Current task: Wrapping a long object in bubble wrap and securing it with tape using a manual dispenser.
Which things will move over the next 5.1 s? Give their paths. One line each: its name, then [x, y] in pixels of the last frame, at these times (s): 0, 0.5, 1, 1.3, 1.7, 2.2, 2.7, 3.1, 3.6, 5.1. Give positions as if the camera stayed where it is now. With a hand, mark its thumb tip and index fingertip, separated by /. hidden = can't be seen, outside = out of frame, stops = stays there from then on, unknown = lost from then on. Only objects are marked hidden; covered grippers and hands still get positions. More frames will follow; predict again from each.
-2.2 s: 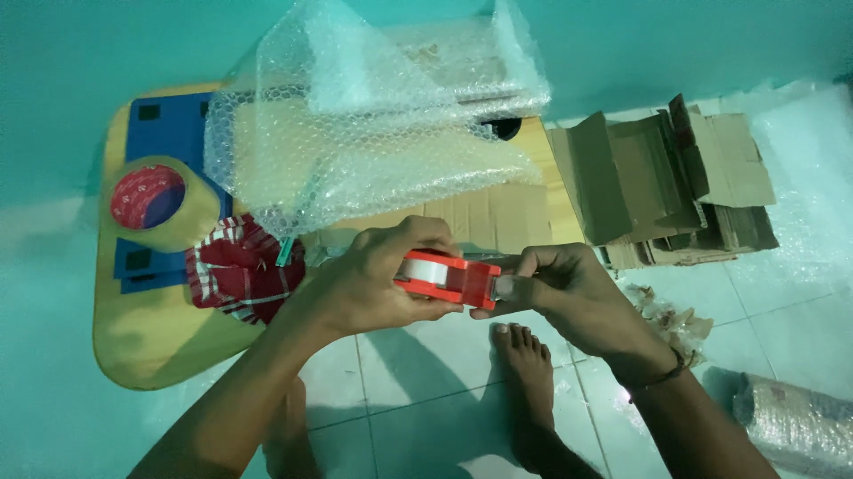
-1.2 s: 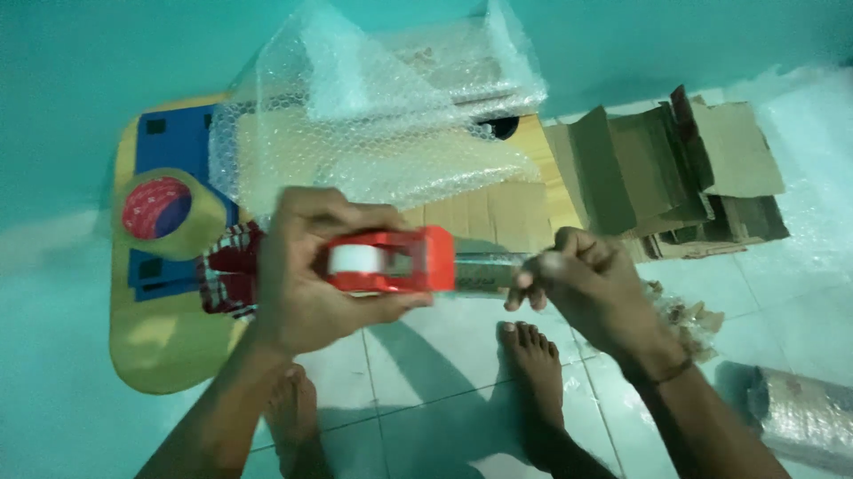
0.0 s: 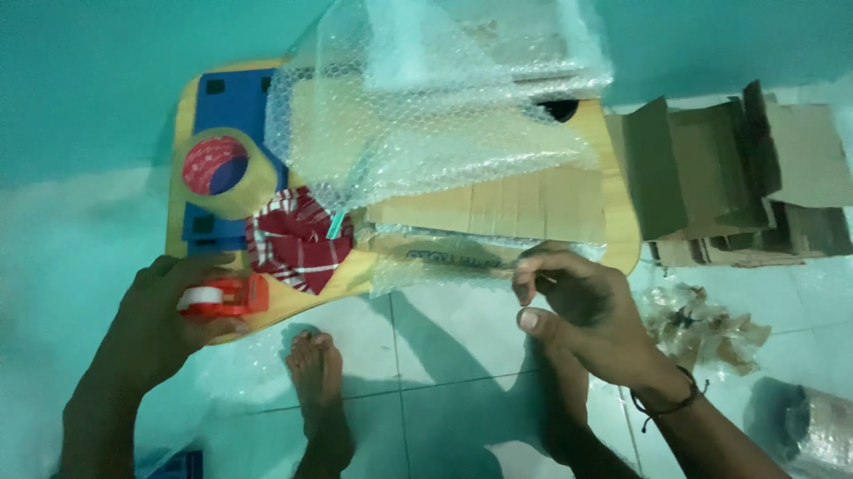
red tape dispenser: [223, 297] [224, 295] [224, 295] [224, 295] [224, 295] [224, 295] [224, 295] [224, 295] [224, 295] [251, 302]
long bubble-wrapped object: [473, 259] [473, 259] [473, 259] [473, 259] [473, 259] [464, 245] [469, 245] [465, 244] [458, 245] [471, 249]
left hand: [241, 334]/[231, 258] [404, 324]/[404, 265] [480, 281]/[462, 287] [467, 284]/[465, 279] [426, 298]/[420, 296] [421, 251]/[419, 257] [437, 224]/[422, 239] [433, 218]/[427, 227] [423, 209]/[425, 209] [266, 317]/[282, 290]
right hand: [522, 317]/[515, 274] [495, 340]/[486, 293] [490, 340]/[474, 286] [506, 293]/[499, 236] [442, 303]/[463, 225] [488, 261]/[470, 221] [480, 256]/[469, 212] [481, 259]/[471, 207] [482, 257]/[471, 200] [459, 319]/[456, 297]

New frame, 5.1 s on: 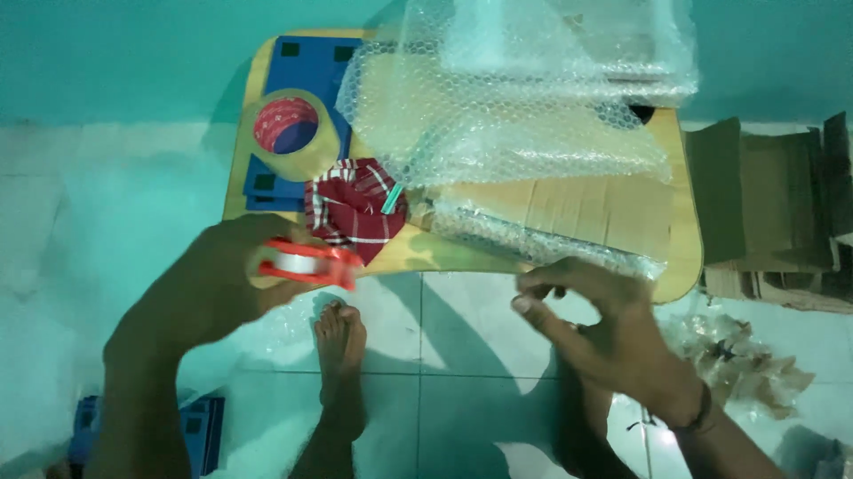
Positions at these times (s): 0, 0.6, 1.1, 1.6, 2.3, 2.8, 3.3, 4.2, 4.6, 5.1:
red tape dispenser: [309, 263] [453, 299] [442, 290] [444, 293] [460, 305] [395, 269] [262, 234] [270, 237] stops
long bubble-wrapped object: [530, 241] [530, 241] [530, 241] [530, 241] [530, 241] [530, 241] [530, 241] [530, 241] [530, 241] [549, 245]
left hand: [322, 280]/[338, 256] [422, 301]/[464, 286] [421, 311]/[449, 266] [412, 311]/[447, 264] [436, 323]/[463, 278] [368, 301]/[382, 235] [248, 262]/[238, 209] [509, 336]/[506, 316] [527, 303]/[529, 302] [534, 237]/[529, 245]
right hand: [519, 311]/[518, 289] [457, 331]/[464, 312] [489, 328]/[494, 340] [490, 337]/[499, 346] [508, 344]/[499, 348] [544, 363]/[536, 351] [562, 377]/[528, 353] [502, 367]/[489, 316] [550, 353]/[525, 297] [555, 265]/[604, 190]

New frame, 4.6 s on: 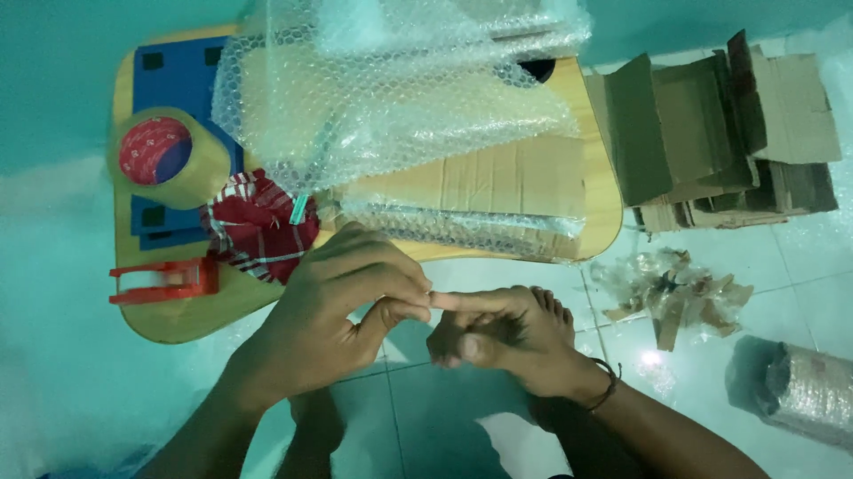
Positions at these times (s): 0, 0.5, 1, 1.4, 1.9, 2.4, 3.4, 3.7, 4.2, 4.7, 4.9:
red tape dispenser: [165, 279] [165, 279] [165, 279] [165, 279] [165, 279] [165, 279] [165, 279] [166, 274] [167, 269] [374, 284] [404, 284]
left hand: [428, 305]/[431, 304] [429, 231]/[427, 240] [450, 219]/[451, 236] [448, 220]/[450, 226] [450, 221]/[463, 179] [441, 176]/[451, 174] [453, 184]/[439, 175] [271, 215]/[244, 193] [313, 323]/[305, 316] [368, 308]/[392, 256] [394, 305]/[407, 250]
right hand: [465, 350]/[433, 296] [471, 250]/[502, 163] [472, 229]/[479, 175] [473, 231]/[482, 177] [471, 234]/[482, 177] [469, 235]/[479, 175] [501, 225]/[510, 169] [531, 225]/[541, 207] [622, 177]/[606, 173] [486, 287]/[481, 251] [453, 308]/[452, 257]

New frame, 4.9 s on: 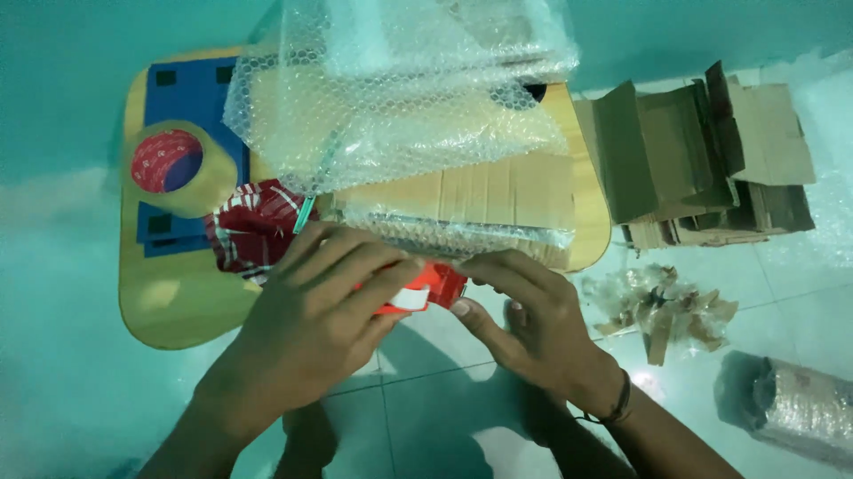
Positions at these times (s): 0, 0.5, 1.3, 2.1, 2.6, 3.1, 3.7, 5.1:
red tape dispenser: [417, 289] [425, 291] [414, 286] [304, 258] [148, 294] [163, 293] stops
long bubble-wrapped object: [446, 234] [446, 234] [446, 234] [446, 234] [446, 234] [446, 234] [446, 234] [506, 229]
left hand: [403, 312]/[418, 258] [400, 287]/[429, 267] [397, 312]/[411, 254] [296, 291]/[290, 230] [317, 354]/[298, 312] [315, 380]/[366, 327] [506, 293]/[487, 297] [526, 235]/[523, 243]
right hand: [460, 314]/[459, 266] [453, 317]/[447, 302] [471, 312]/[482, 321] [536, 315]/[508, 303] [519, 304]/[494, 282] [457, 359]/[441, 325] [546, 321]/[501, 293] [536, 240]/[534, 209]

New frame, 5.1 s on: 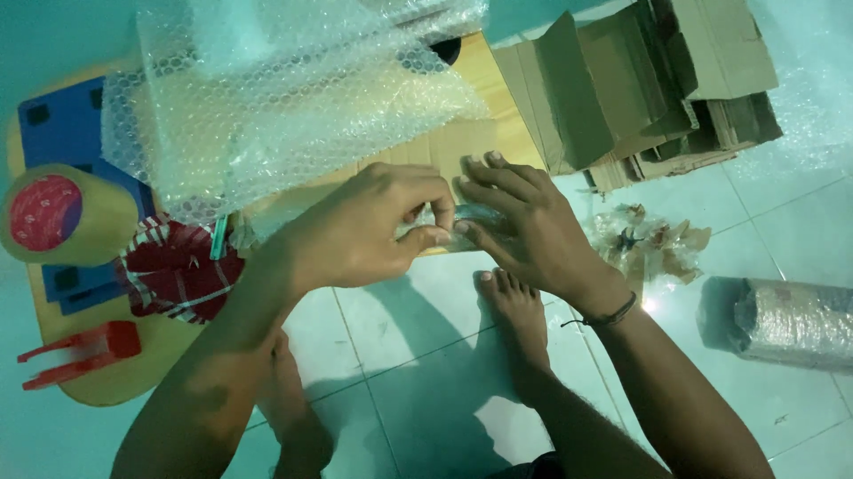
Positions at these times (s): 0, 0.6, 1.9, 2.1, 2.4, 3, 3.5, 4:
long bubble-wrapped object: [426, 218] [329, 238] [399, 238] [438, 235] [402, 239] [396, 240] [379, 240] [364, 244]
left hand: [436, 228]/[434, 238] [453, 219]/[452, 228] [451, 200]/[450, 191] [448, 207]/[447, 206] [444, 199]/[440, 199] [421, 205]/[417, 208] [304, 277]/[296, 264] [284, 362]/[272, 342]
right hand: [459, 226]/[454, 191] [460, 227]/[458, 188] [452, 234]/[456, 188] [450, 233]/[457, 192] [452, 234]/[454, 185] [478, 243]/[468, 178] [507, 254]/[509, 210] [513, 231]/[515, 208]

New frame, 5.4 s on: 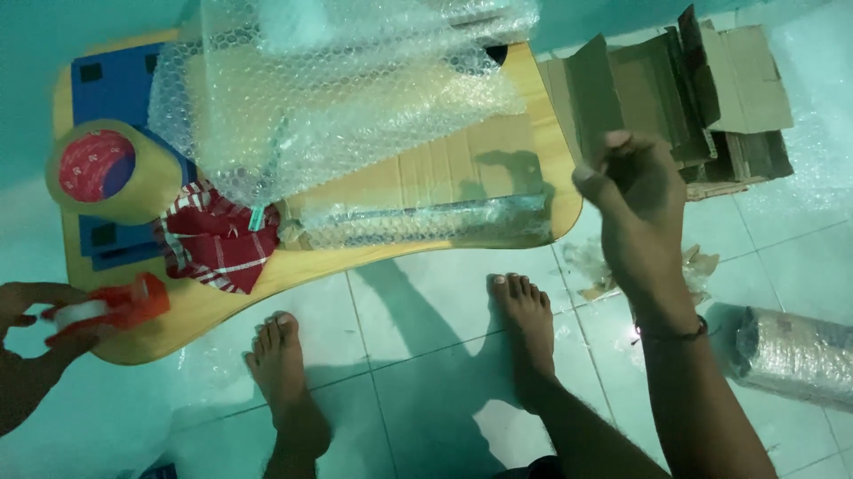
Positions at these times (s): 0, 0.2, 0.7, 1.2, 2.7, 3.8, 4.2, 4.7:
red tape dispenser: [107, 309] [111, 318] [332, 361] [345, 304] [362, 301] [143, 287] stops
left hand: [292, 347]/[283, 320] [292, 343]/[286, 321] [372, 348]/[390, 306] [365, 334]/[385, 285] [348, 328]/[355, 265] [334, 336]/[337, 325] [465, 303]/[464, 298] [562, 259]/[553, 257]
right hand: [581, 176]/[598, 145] [540, 209]/[546, 185] [404, 346]/[388, 308] [432, 322]/[425, 320] [472, 299]/[461, 302] [498, 303]/[458, 295] [506, 315]/[471, 297] [584, 237]/[593, 189]

